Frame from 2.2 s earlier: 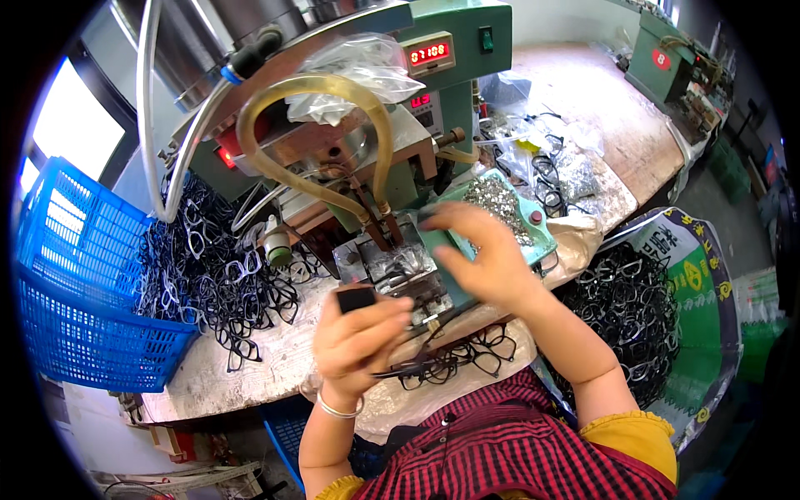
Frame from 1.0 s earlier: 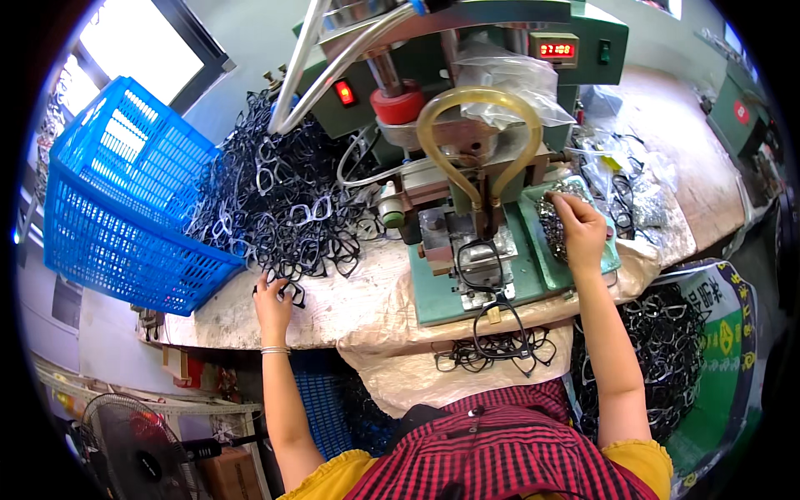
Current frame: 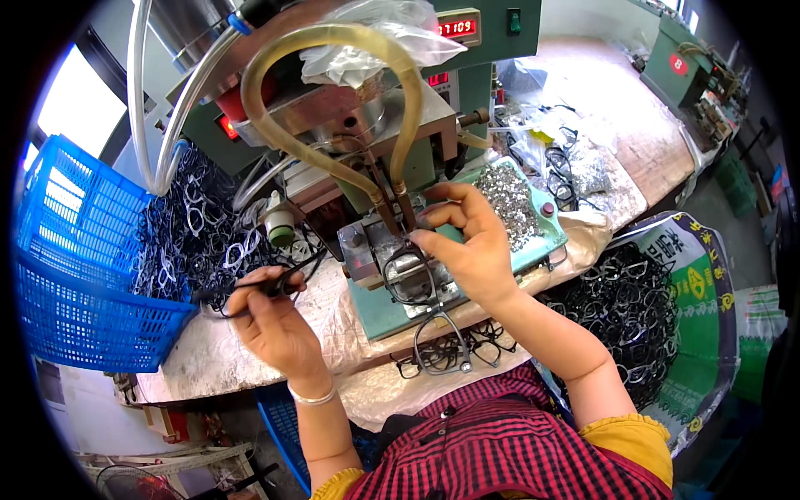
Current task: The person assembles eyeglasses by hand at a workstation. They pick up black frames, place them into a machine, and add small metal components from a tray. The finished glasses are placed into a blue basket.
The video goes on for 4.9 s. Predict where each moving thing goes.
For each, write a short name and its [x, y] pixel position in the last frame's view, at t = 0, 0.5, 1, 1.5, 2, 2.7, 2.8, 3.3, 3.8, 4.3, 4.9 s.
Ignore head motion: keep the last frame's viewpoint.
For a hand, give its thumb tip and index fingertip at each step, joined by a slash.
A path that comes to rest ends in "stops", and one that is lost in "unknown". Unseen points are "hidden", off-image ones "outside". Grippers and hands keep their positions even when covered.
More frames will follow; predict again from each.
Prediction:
black eyeglass frame: [260, 285] [412, 292] [420, 301] [434, 307] [434, 307] [434, 307] hidden hidden hidden hidden hidden
black eyeglass frame: hidden [251, 329] [251, 329] [251, 329] [288, 312] [312, 321] [352, 341] [427, 306] stops
black eyeglass frame: hidden hidden hidden hidden hidden hidden [277, 320] [277, 320] [277, 320] [282, 319] [305, 307]
left hand: [251, 296]/[257, 281] [427, 315]/[430, 303] [433, 324]/[434, 304] [222, 325]/[220, 321] [283, 322]/[273, 313] [283, 290]/[301, 297] [347, 314]/[365, 324] [434, 279]/[443, 297] [334, 361]/[334, 361] [281, 316]/[274, 321] [284, 299]/[283, 295]
right hand: [420, 237]/[431, 195] [477, 220]/[478, 201] [485, 205]/[488, 191] [494, 197]/[498, 192] [525, 239]/[525, 229] [411, 239]/[421, 189] [410, 252]/[418, 197] [500, 207]/[503, 202] [535, 210]/[533, 203] [503, 206]/[504, 197] [425, 230]/[429, 205]

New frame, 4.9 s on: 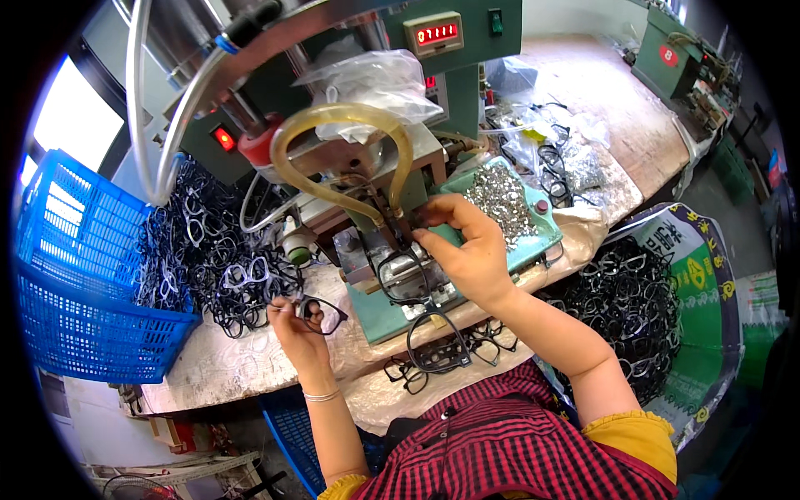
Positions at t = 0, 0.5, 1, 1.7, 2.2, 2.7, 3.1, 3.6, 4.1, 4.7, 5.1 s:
black eyeglass frame: [306, 312] [325, 338] [419, 308] [426, 309] [426, 309] [426, 309] hidden hidden hidden hidden hidden
clear eyeglass frame: [245, 271] [245, 271] [245, 271] [245, 271] [255, 284] [274, 288] [382, 309] [421, 316] [425, 308] stops
black eyeglass frame: hidden hidden hidden hidden hidden hidden [259, 341] [259, 341] [254, 334] [273, 355] [289, 309]
left hand: [286, 305]/[284, 302] [343, 316]/[348, 307] [416, 323]/[430, 309] [269, 355]/[259, 348] [270, 304]/[270, 299] [262, 305]/[268, 289] [364, 311]/[377, 308] [430, 329]/[434, 308] [267, 344]/[264, 334] [256, 339]/[265, 349] [240, 311]/[268, 308]
right hand: [420, 233]/[423, 208] [422, 254]/[418, 215] [473, 226]/[474, 212] [489, 196]/[487, 189] [485, 230]/[482, 220] [419, 237]/[426, 198] [443, 236]/[434, 212] [504, 208]/[505, 201] [506, 210]/[506, 204] [514, 227]/[512, 217] [419, 232]/[425, 197]

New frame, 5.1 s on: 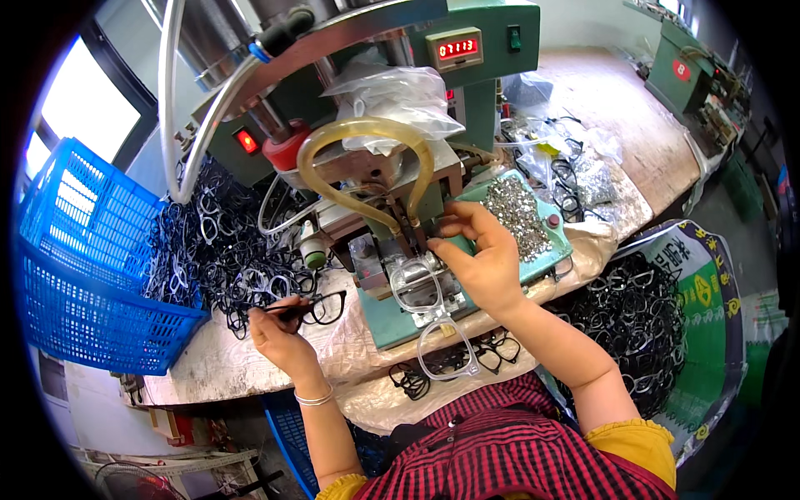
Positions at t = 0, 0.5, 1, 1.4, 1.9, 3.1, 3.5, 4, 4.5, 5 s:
black eyeglass frame: [300, 311] [367, 320] [435, 301] [447, 306] [448, 309] hidden hidden hidden hidden hidden
black eyeglass frame: [295, 322] [295, 322] [295, 322] [295, 322] [295, 322] [254, 281] [392, 351] [434, 314] stops
left hand: [252, 310]/[280, 309] [389, 329]/[367, 320] [485, 357]/[438, 355] [481, 359]/[452, 348] [274, 330]/[266, 323] [248, 257]/[260, 235] [381, 307]/[397, 308] [438, 291]/[453, 302] [271, 327]/[268, 326] [287, 289]/[284, 296]
right hand: [433, 242]/[440, 208] [443, 289]/[443, 233] [517, 223]/[523, 219] [494, 220]/[485, 209] [501, 203]/[500, 196] [419, 250]/[426, 208] [457, 267]/[448, 232] [506, 188]/[509, 185] [524, 208]/[522, 202] [551, 242]/[551, 231]

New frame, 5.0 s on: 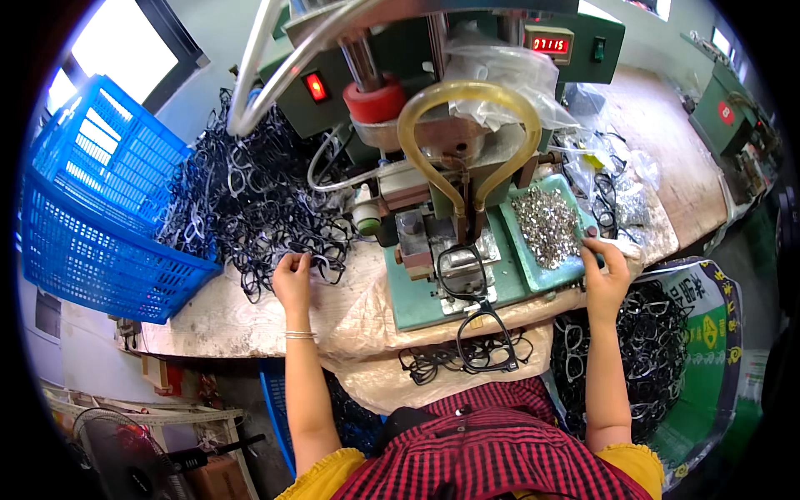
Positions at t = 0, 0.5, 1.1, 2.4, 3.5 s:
clear eyeglass frame: [290, 255] [286, 267] [424, 317] [478, 302] hidden
black eyeglass frame: hidden hidden hidden [325, 267] [287, 225]
left hand: [307, 255]/[304, 261] [285, 269]/[286, 273] [427, 303]/[443, 300] [320, 272]/[316, 255] [312, 238]/[313, 224]
right hand: [586, 252]/[588, 242] [481, 228]/[492, 197] [492, 255]/[489, 215] [549, 218]/[548, 211] [466, 241]/[478, 202]

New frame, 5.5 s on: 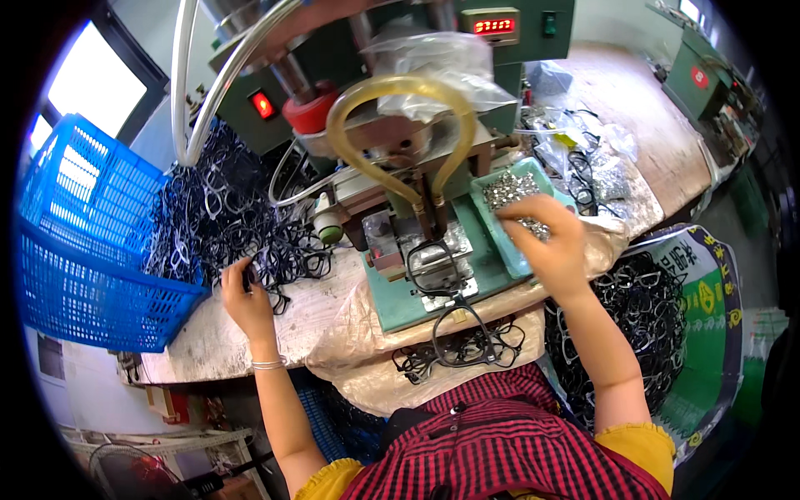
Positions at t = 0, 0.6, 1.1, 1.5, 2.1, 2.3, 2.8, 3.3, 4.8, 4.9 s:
black eyeglass frame: [260, 282] [248, 262] [446, 298] [453, 296] [456, 301] [456, 301] [456, 301] [456, 301] hidden hidden
black eyeglass frame: hidden hidden [260, 309] [260, 309] [260, 309] [260, 309] [270, 295] [272, 293] [451, 300] [451, 300]
left hand: [253, 275]/[248, 265] [220, 250]/[253, 225] [452, 276]/[465, 295] [451, 285]/[471, 299] [410, 460]/[425, 450] [400, 452]/[413, 440] [265, 308]/[263, 289] [269, 251]/[300, 237] [262, 290]/[258, 287] [263, 282]/[254, 281]
right hand: [515, 227]/[512, 215] [439, 233]/[449, 188] [527, 216]/[531, 208] [539, 201]/[539, 196] [527, 208]/[525, 198] [536, 218]/[535, 208] [476, 228]/[473, 208] [437, 230]/[443, 186] [518, 189]/[516, 179] [512, 190]/[510, 181]

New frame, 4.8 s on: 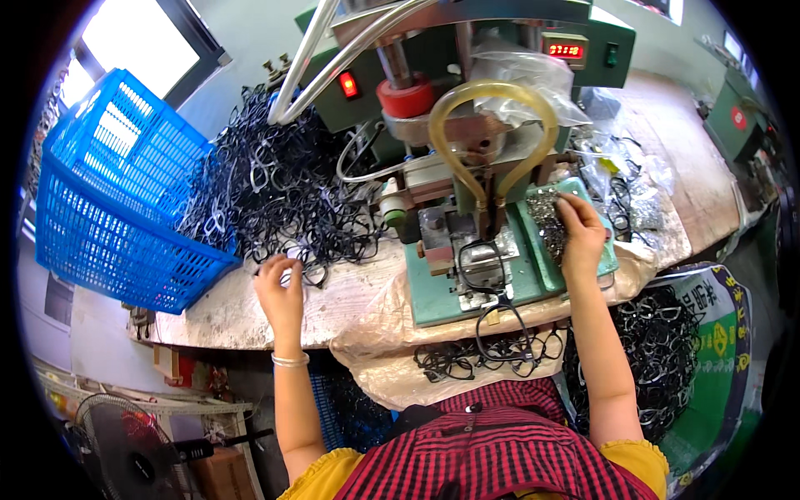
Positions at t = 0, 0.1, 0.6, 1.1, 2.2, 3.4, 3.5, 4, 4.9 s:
black eyeglass frame: [300, 271] [300, 271] [305, 274] [347, 247] [495, 301] [495, 301] [495, 301] hidden hidden
black eyeglass frame: hidden hidden hidden hidden [299, 291] [348, 279] [353, 279] [385, 308] [502, 302]
left hand: [299, 269]/[295, 266] [299, 261]/[290, 259] [293, 259]/[291, 267] [333, 257]/[336, 243] [443, 342]/[447, 327] [339, 266]/[340, 267] [341, 267]/[345, 263] [438, 287]/[442, 281] [280, 322]/[270, 310]
right hand: [562, 206]/[561, 197] [557, 207]/[556, 198] [564, 253]/[564, 243] [495, 234]/[510, 191] [568, 219]/[570, 214] [503, 228]/[514, 201] [502, 230]/[514, 197] [505, 248]/[507, 209] [598, 229]/[598, 223]

